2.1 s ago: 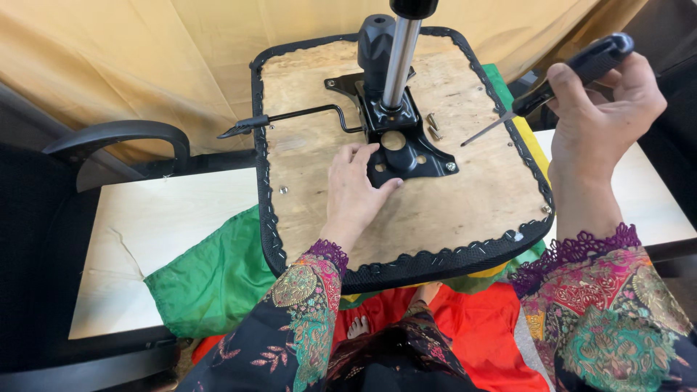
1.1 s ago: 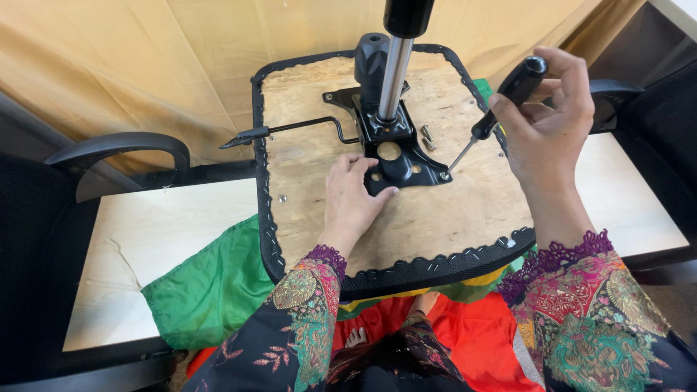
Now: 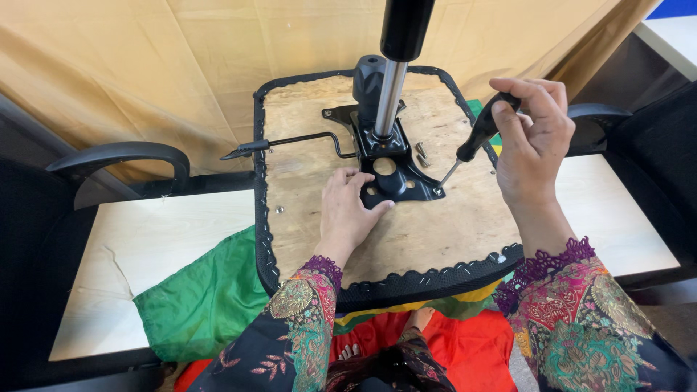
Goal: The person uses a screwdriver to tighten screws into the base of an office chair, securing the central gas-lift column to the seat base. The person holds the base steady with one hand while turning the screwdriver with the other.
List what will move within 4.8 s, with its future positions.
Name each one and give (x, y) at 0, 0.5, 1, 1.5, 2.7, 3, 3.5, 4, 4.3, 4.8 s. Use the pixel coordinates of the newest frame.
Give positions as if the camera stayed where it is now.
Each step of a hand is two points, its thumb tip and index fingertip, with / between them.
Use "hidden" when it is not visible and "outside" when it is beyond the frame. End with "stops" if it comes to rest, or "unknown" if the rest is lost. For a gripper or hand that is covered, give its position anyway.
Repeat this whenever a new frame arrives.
right hand: (502, 100)/(492, 87) (487, 98)/(484, 87) (487, 101)/(487, 98) (495, 102)/(493, 95) (508, 96)/(487, 91) (500, 92)/(492, 86) (476, 97)/(476, 91) (475, 97)/(477, 94) (504, 102)/(488, 97) (511, 96)/(497, 90)

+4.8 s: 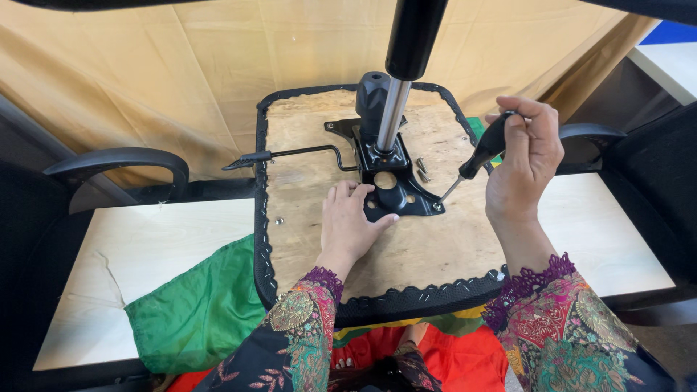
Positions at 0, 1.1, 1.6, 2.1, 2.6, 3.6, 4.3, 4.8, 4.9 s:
black-handled screwdriver: (478, 159) (473, 158) (474, 158) (471, 159) (469, 160) (477, 160) (464, 160) stops
right hand: (512, 116)/(499, 110) (505, 117)/(490, 112) (498, 117)/(491, 106) (483, 111)/(484, 106) (475, 117)/(482, 113) (505, 113)/(499, 106) (479, 118)/(473, 114) (487, 116)/(478, 110) (486, 119)/(482, 111)

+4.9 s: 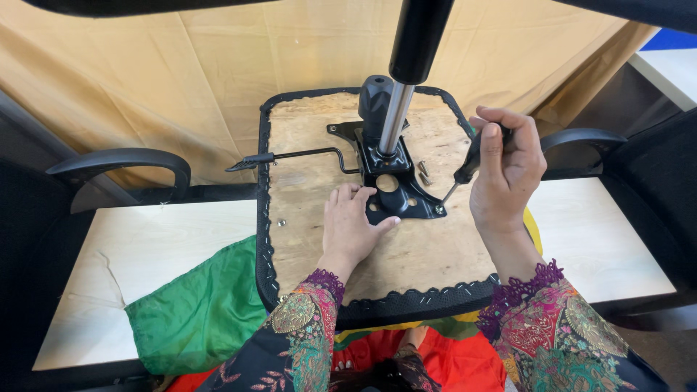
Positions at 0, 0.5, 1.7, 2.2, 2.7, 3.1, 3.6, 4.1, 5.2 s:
black-handled screwdriver: (470, 166) (469, 163) (468, 165) (481, 164) (488, 164) (524, 159) (487, 169) (456, 174) (452, 172)
right hand: (488, 123)/(484, 116) (473, 123)/(483, 108) (493, 129)/(476, 125) (510, 127)/(493, 113) (487, 133)/(503, 109) (560, 122)/(578, 115) (495, 179)/(517, 176) (453, 198)/(457, 191) (433, 207)/(450, 215)

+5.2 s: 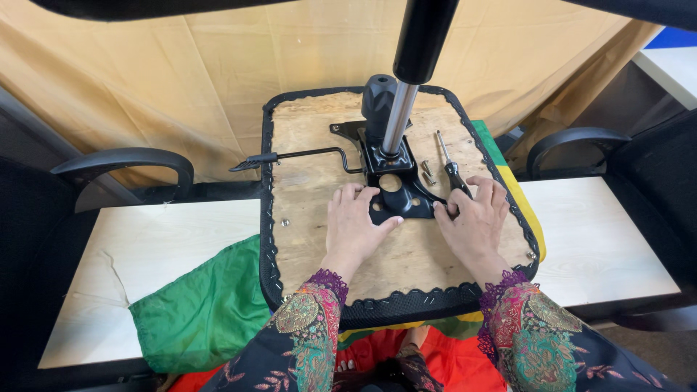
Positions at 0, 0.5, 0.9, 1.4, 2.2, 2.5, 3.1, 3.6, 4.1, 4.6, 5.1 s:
silver screw: (445, 208) hidden hidden hidden hidden (477, 182) (434, 171) stops
right hand: (436, 208)/(453, 216) (440, 209)/(452, 212) (440, 207)/(451, 207) (442, 208)/(456, 216) (457, 191)/(460, 191) (479, 177)/(485, 177) (439, 174)/(436, 167) (439, 180)/(434, 169) (453, 182)/(456, 171) (460, 201)/(464, 177) (461, 202)/(462, 177)

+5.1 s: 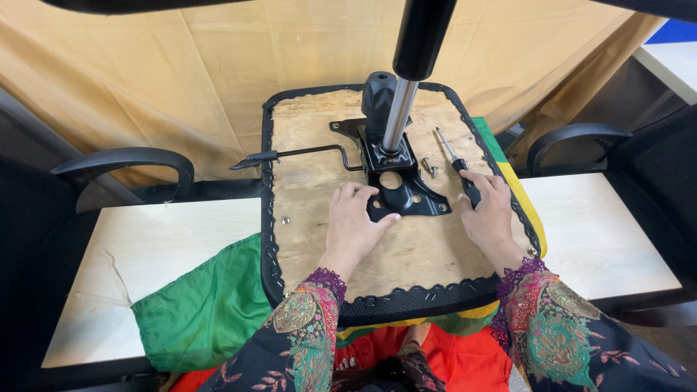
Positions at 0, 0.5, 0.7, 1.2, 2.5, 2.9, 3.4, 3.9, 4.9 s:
black-handled screwdriver: (461, 169) (464, 177) (482, 180) (522, 167) (308, 214) (293, 210) (305, 196) (314, 196) (331, 188)
left hand: (396, 219)/(376, 193) (377, 208)/(371, 201) (370, 205)/(368, 201) (362, 207)/(368, 203) (359, 220)/(354, 218) stops
right hand: (462, 198)/(463, 173) (467, 194)/(475, 171) (489, 187)/(507, 173) (544, 129)/(577, 127) (385, 155)/(408, 123) (379, 156)/(399, 123) (358, 163)/(366, 120) (350, 155)/(352, 127) (372, 141)/(360, 129)

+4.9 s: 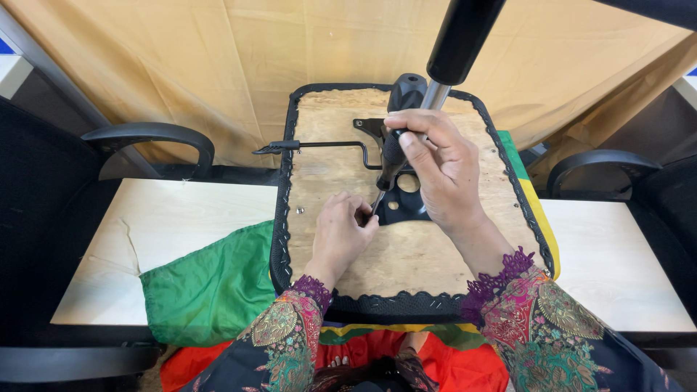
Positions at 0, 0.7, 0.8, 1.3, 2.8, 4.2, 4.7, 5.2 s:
right hand: (401, 139)/(391, 126) (400, 141)/(401, 126) (406, 139)/(399, 126) (397, 143)/(402, 127) (407, 143)/(397, 133) (388, 154)/(392, 140) (390, 150)/(396, 136) (393, 149)/(392, 135)

